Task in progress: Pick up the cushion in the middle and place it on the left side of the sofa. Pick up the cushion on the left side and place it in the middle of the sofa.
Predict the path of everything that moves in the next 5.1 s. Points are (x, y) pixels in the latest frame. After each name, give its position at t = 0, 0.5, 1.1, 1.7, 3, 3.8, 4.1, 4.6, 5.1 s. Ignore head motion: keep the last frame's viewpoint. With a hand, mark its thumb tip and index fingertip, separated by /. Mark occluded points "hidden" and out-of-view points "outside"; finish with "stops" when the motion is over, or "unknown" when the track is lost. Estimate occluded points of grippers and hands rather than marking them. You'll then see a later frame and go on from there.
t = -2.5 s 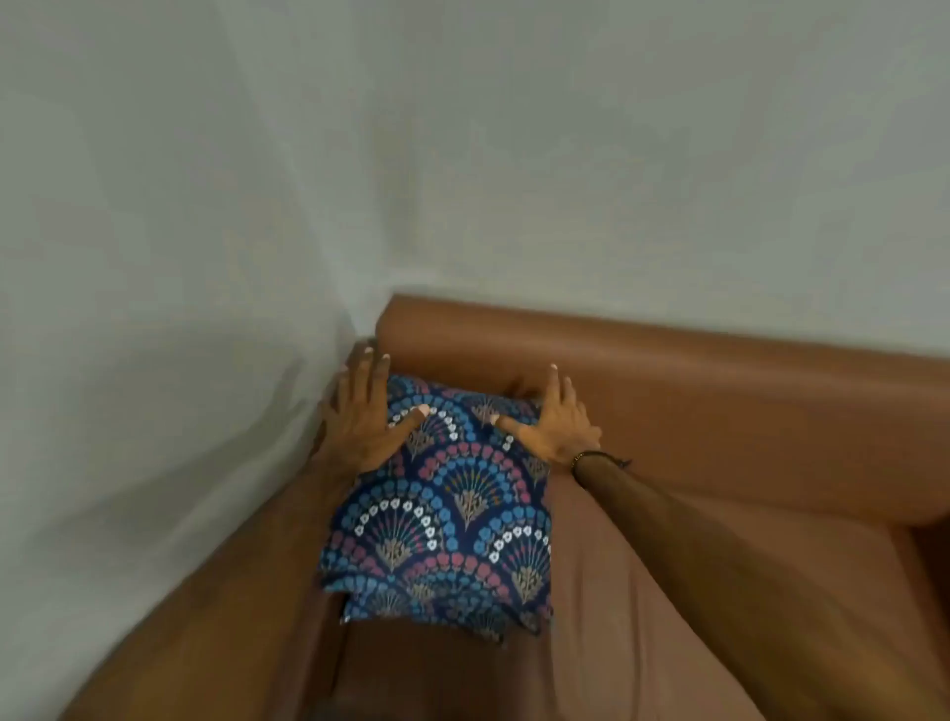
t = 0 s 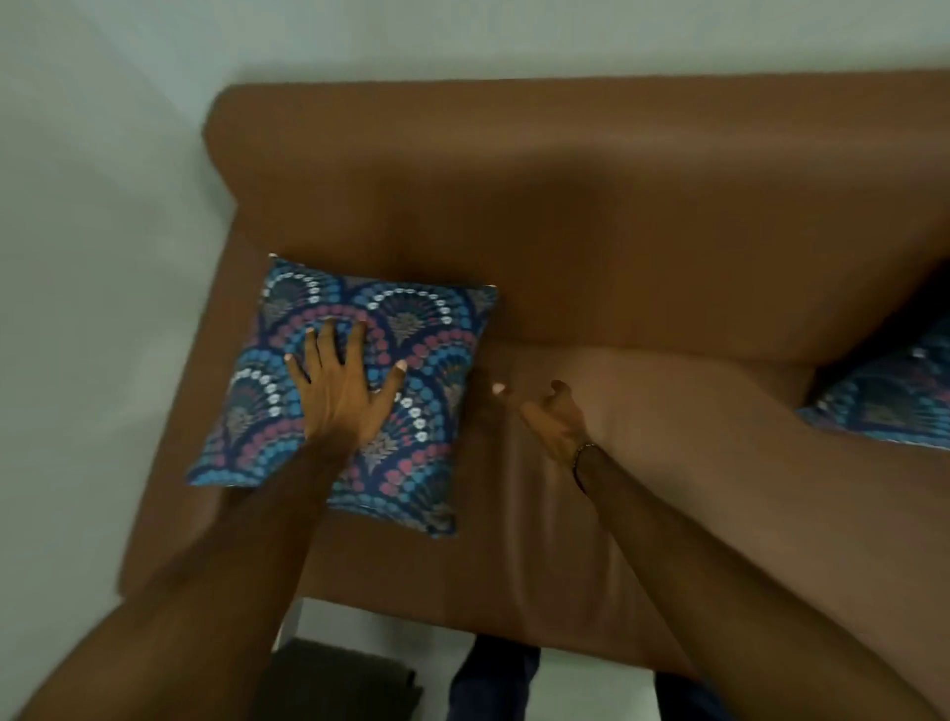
blue fan-patterned cushion: (353, 387) (434, 362) (648, 335) (733, 350) (733, 350) (654, 335) (641, 332) (613, 331) (613, 331)
blue fan-patterned cushion: (393, 508) (393, 508) (393, 508) (367, 417) (366, 305) (364, 323) (364, 323) (364, 323) hidden
blue fan-patterned cushion: (898, 389) (898, 389) (898, 389) (898, 389) (898, 389) (898, 389) (898, 389) (898, 389) outside
left hand: (393, 362)/(352, 330) (356, 363)/(338, 335) (617, 368)/(573, 320) (406, 384)/(368, 358) (325, 358)/(282, 342) (612, 377)/(572, 331) (610, 368)/(556, 328) (852, 428)/(824, 387) outside/(943, 320)
right hand: (477, 385)/(512, 381) (473, 368)/(494, 342) (746, 382)/(781, 341) (510, 412)/(514, 411) (397, 367)/(433, 318) (756, 391)/(812, 330) (733, 381)/(796, 340) outside outside

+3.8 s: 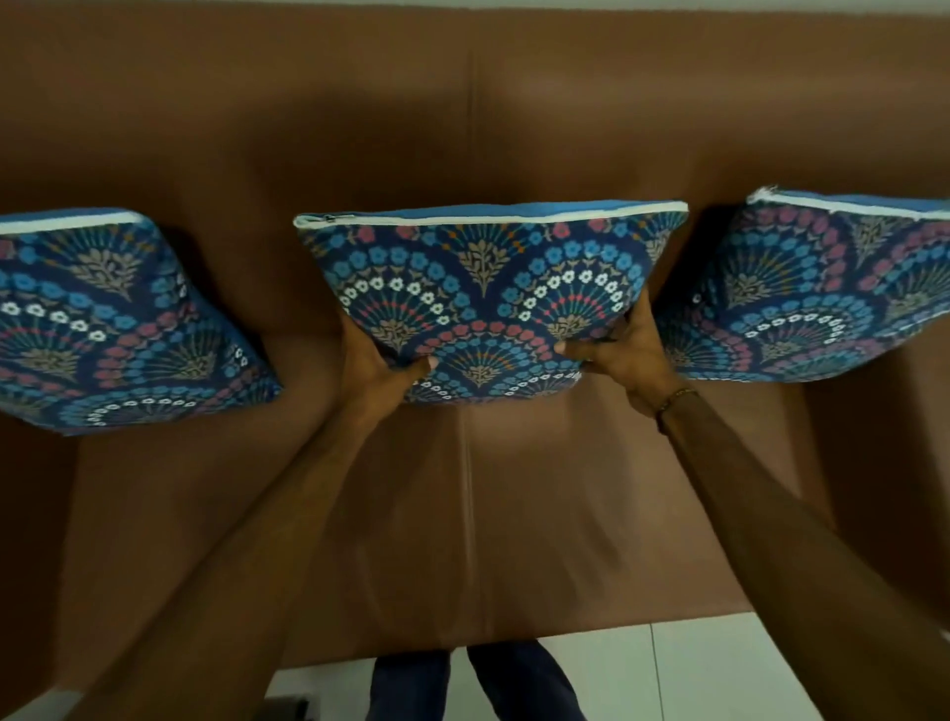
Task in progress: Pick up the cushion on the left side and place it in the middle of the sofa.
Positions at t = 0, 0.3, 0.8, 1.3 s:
blue fan-patterned cushion: (487, 305) (470, 304) (435, 308) (435, 308)
blue fan-patterned cushion: (816, 290) (816, 290) (816, 290) (736, 281)
left hand: (426, 362)/(378, 315) (420, 352)/(358, 314) (644, 379)/(620, 342) (771, 328)/(708, 264)
right hand: (558, 357)/(604, 287) (538, 350)/(591, 299) (746, 357)/(778, 354) (882, 321)/(939, 263)

